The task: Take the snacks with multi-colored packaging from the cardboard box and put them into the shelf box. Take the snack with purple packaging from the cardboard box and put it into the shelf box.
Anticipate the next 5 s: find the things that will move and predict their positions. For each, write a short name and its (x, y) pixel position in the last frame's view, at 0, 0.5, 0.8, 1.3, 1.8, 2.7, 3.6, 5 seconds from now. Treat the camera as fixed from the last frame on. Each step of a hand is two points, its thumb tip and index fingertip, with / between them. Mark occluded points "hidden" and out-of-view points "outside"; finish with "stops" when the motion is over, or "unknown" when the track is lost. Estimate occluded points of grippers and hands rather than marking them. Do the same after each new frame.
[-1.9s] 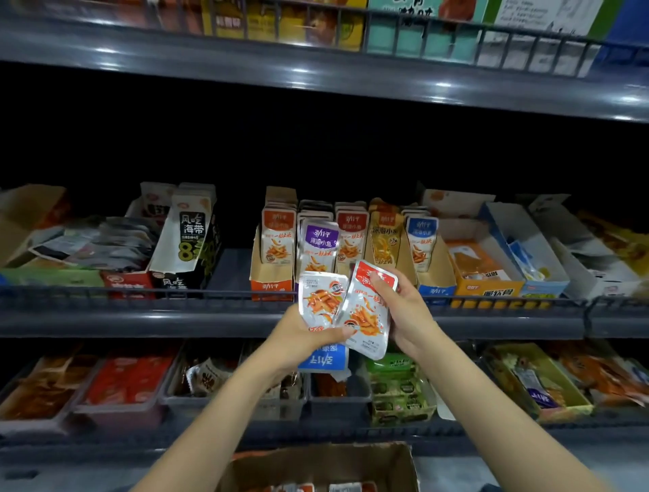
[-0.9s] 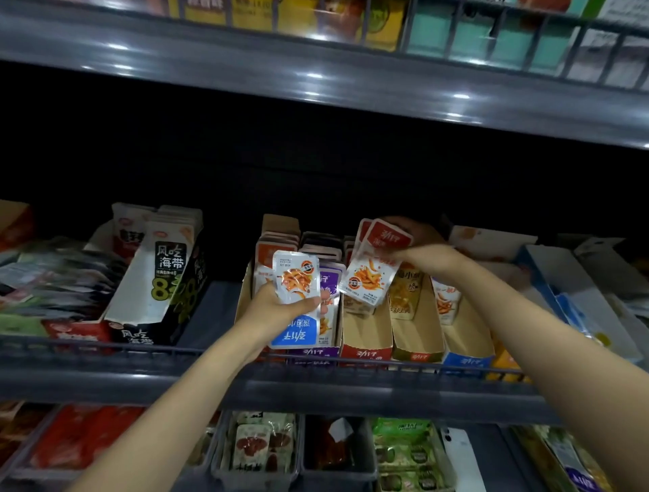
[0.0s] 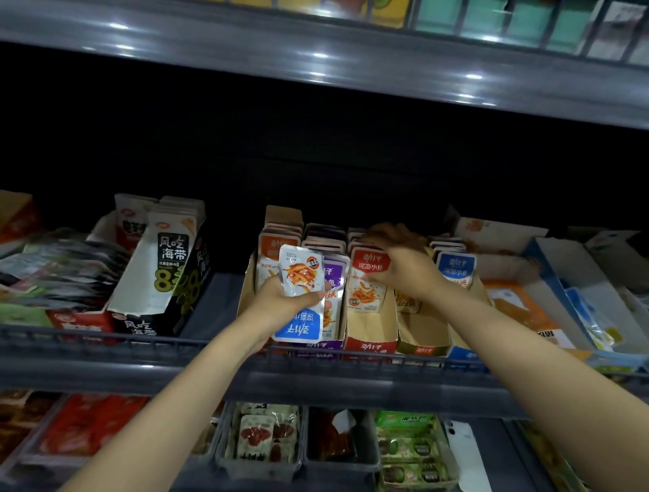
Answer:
blue-topped white snack packet: (301, 293) (302, 289) (349, 268) (497, 260) (457, 282) stops
left hand: (321, 288)/(310, 279) (314, 267)/(310, 270) (336, 242)/(360, 250) (451, 294)/(430, 266) (466, 323)/(450, 270) (444, 357)/(423, 298) outside outside
right hand: (363, 276)/(359, 235) (360, 265)/(364, 224) (365, 290)/(360, 278) (519, 251)/(519, 241) (457, 266)/(449, 240) (468, 348)/(463, 295) outside outside

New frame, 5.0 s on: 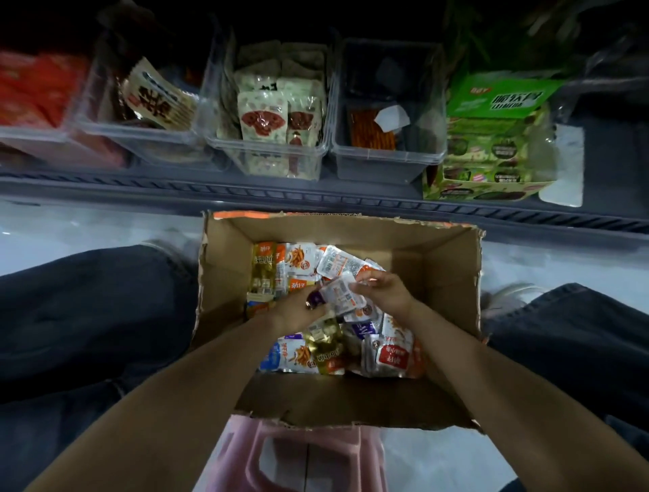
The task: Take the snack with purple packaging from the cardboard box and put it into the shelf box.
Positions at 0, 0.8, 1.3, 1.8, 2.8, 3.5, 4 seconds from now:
purple-topped white snack packets: (336, 297) (345, 242) (331, 100) outside hidden hidden hidden
left hand: (331, 307)/(325, 289) (348, 261)/(340, 234) (221, 64)/(282, 38) unknown
right hand: (351, 289)/(356, 286) (367, 258)/(360, 236) (421, 106)/(397, 33) unknown

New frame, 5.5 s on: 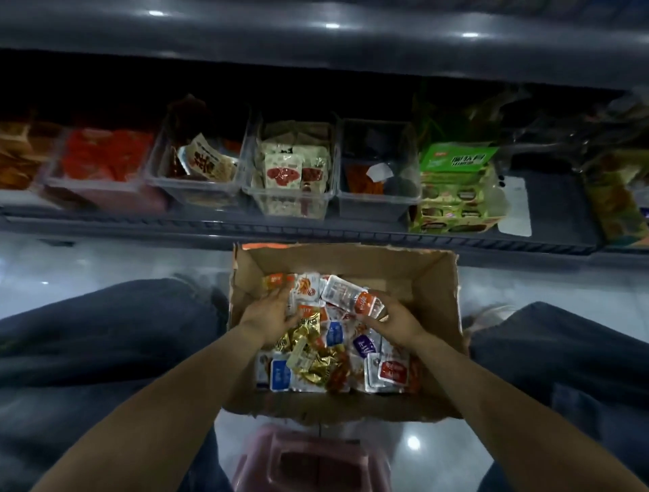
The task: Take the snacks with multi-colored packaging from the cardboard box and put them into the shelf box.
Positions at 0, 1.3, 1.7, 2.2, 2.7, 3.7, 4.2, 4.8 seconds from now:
gold snack packet: hidden (324, 304) (334, 294) (345, 276) (392, 211) (369, 128) (410, 101) outside
orange-topped white snack packet: hidden hidden (354, 280) (361, 284) (375, 292) (319, 139) (351, 52) outside
blue-topped white snack packet: hidden (302, 284) (306, 281) (307, 249) (307, 204) (274, 64) (321, 6) outside
left hand: (304, 310)/(292, 275) (309, 298)/(318, 294) (337, 285)/(334, 294) (345, 271)/(333, 254) (363, 226)/(352, 212) (311, 66)/(331, 79) (427, 84)/(416, 39) outside
right hand: (356, 319)/(365, 295) (323, 290)/(326, 288) (342, 288)/(336, 285) (345, 259)/(357, 241) (407, 185)/(394, 185) (356, 35)/(348, 23) (426, 16)/(424, 0) outside

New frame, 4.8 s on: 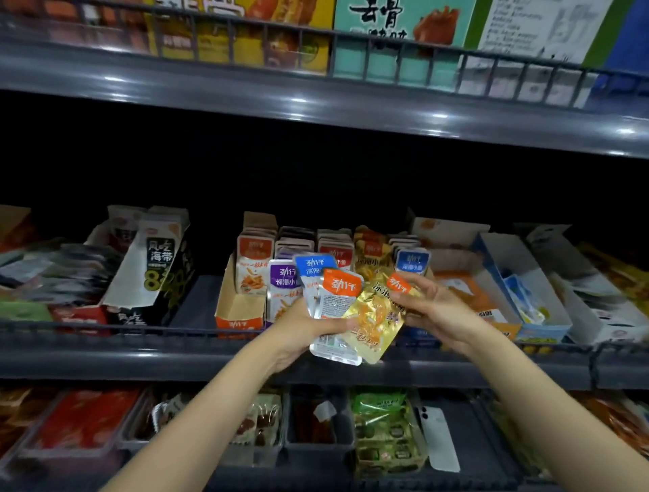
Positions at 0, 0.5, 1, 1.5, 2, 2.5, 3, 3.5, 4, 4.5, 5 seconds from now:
gold snack packet: (379, 317) (376, 253) (371, 269) (371, 268) stops
orange-topped white snack packet: (338, 315) (320, 268) (323, 278) (325, 284) (297, 283) (214, 306) (188, 298) (213, 268) (246, 253) (246, 268) (254, 269)
blue-topped white snack packet: (314, 283) (295, 242) (298, 252) (298, 257) (225, 269) (176, 297) (147, 294) (179, 262) (186, 269) (190, 275) (212, 267)
left hand: (356, 324)/(353, 297) (333, 273)/(327, 254) (335, 283)/(331, 265) (337, 288)/(331, 271) (246, 267)/(252, 257) (210, 316)/(211, 291) (174, 297)/(178, 286) (202, 268)/(202, 257) (198, 265)/(202, 258) (203, 277)/(204, 270) (220, 277)/(223, 270)
right hand: (391, 298)/(386, 274) (379, 242)/(377, 220) (369, 265)/(367, 237) (361, 247)/(365, 230) (298, 269)/(305, 252) (223, 284)/(218, 252) (206, 267)/(200, 253) (226, 245)/(222, 218) (247, 234)/(247, 220) (243, 253)/(243, 232) (239, 212)/(232, 206)

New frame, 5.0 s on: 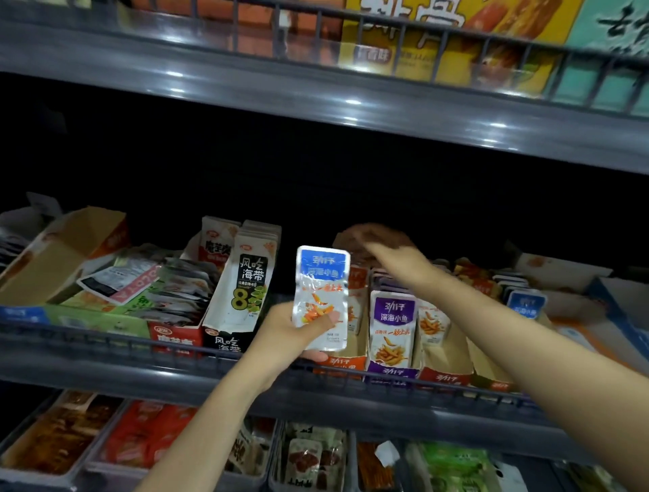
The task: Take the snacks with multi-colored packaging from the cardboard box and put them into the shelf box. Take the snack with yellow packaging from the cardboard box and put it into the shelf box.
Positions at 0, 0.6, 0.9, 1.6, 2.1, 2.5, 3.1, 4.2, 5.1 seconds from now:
blue-topped white snack packet: (321, 297) (528, 297) (587, 296) (524, 327) (536, 330) (535, 336) stops
left hand: (337, 311)/(337, 303) (514, 316)/(512, 313) (549, 340)/(527, 306) (534, 357)/(515, 309) (539, 354)/(511, 305) (523, 399)/(496, 338) outside outside outside
right hand: (355, 238)/(347, 231) (546, 287)/(542, 267) (601, 286)/(602, 262) (528, 318)/(521, 291) (550, 328)/(552, 289) (577, 392)/(572, 337) outside outside outside

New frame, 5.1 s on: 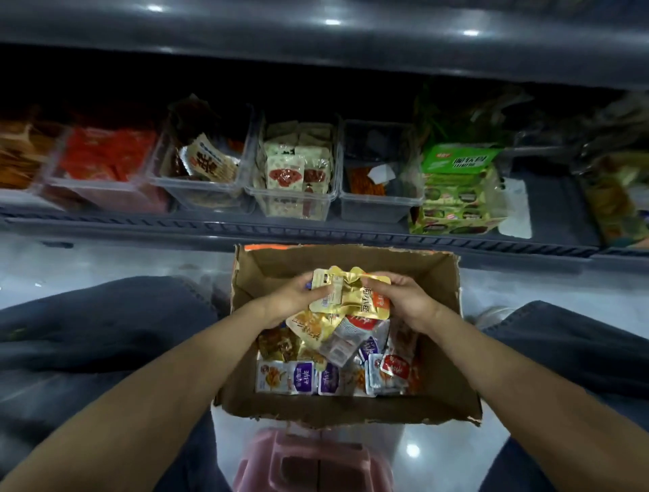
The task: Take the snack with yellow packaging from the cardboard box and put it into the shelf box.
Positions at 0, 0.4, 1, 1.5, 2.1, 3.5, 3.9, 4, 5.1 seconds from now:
pair of gold snack packets: (343, 301) (348, 283) (367, 236) (380, 197) (390, 155) outside outside outside outside
left hand: (336, 286)/(338, 279) (345, 244)/(345, 241) (366, 265)/(359, 221) (341, 172)/(342, 133) (394, 142)/(405, 86) outside outside outside outside
right hand: (360, 283)/(357, 281) (375, 241)/(382, 233) (399, 196)/(407, 202) (429, 157)/(417, 165) (407, 114)/(405, 110) unknown

